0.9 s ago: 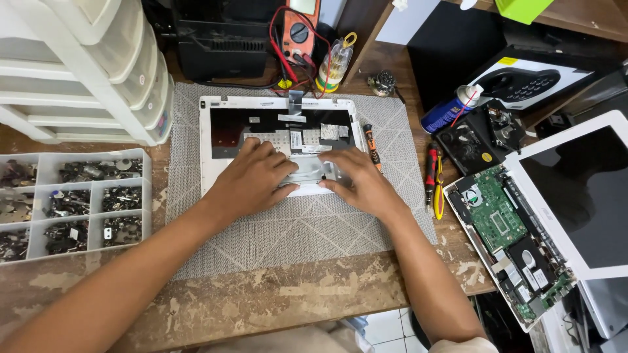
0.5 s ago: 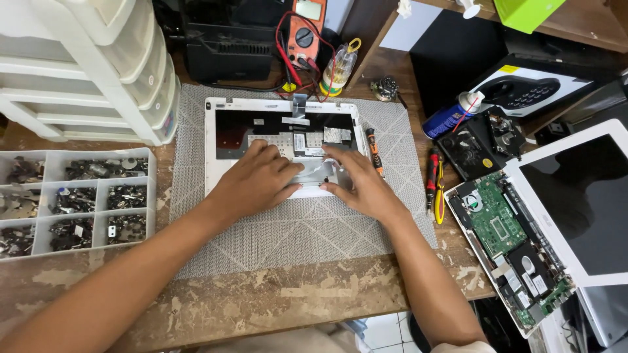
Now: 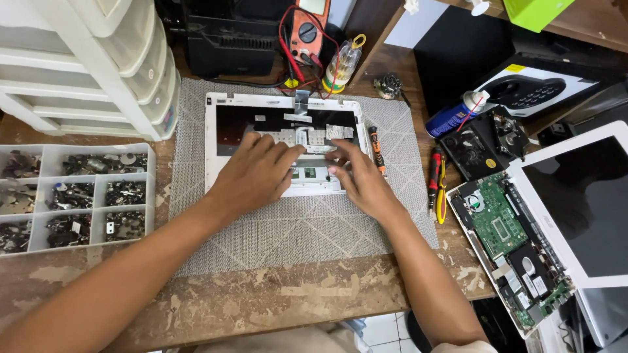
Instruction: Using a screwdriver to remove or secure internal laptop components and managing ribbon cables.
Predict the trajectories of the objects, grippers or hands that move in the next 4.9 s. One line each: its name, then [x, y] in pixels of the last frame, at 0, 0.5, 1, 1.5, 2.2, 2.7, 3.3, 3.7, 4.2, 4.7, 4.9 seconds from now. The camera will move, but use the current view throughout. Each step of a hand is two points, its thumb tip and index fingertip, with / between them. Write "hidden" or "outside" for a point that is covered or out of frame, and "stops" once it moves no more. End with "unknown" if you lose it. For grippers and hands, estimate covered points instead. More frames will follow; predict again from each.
silver metal bracket plate: [310, 158] [315, 155] [321, 124] [312, 188] [306, 180] [298, 188] [293, 198] [293, 203] [292, 203] [287, 200] [286, 199]
gray and yellow microfiber cloth: hidden hidden hidden hidden hidden outside outside outside outside [432, 87] [472, 177]
left hand: [293, 170]/[299, 154] [288, 154]/[299, 155] [294, 133]/[282, 125] [288, 176]/[279, 162] [300, 203]/[300, 185] [298, 180]/[299, 190] [297, 186]/[296, 181] [299, 192]/[297, 194] [299, 194]/[296, 196] [294, 187]/[290, 192] [291, 189]/[287, 193]
right hand: [330, 169]/[332, 143] [333, 163]/[335, 147] [334, 164]/[348, 137] [337, 178]/[336, 171] [334, 171]/[339, 158] [323, 187]/[324, 178] [351, 150]/[340, 150] outside outside unknown

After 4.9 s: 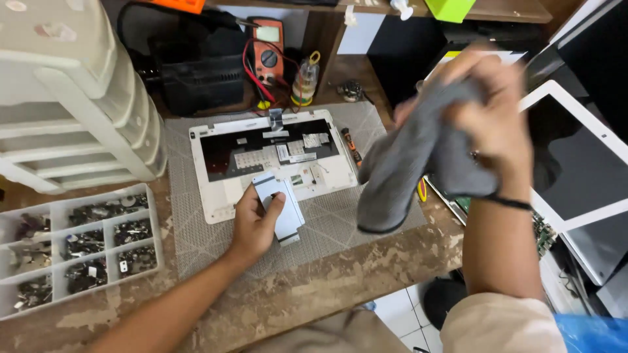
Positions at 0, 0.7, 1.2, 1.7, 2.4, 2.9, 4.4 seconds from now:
silver metal bracket plate: [279, 207] [284, 202] [283, 208] [283, 210] [263, 204] [278, 208] [283, 212]
gray and yellow microfiber cloth: [427, 152] [347, 206] [338, 215] [338, 216] [341, 223] [335, 219] [340, 226]
left hand: [282, 197]/[279, 201] [286, 191]/[289, 201] [281, 194]/[286, 202] [284, 199]/[290, 203] [255, 193]/[261, 196] [277, 195]/[286, 196] [286, 198]/[290, 205]
right hand: [443, 107]/[444, 81] [308, 187]/[301, 182] [298, 193]/[303, 187] [300, 190]/[306, 188] [303, 220]/[307, 214] [295, 200]/[293, 194] [299, 203]/[309, 202]

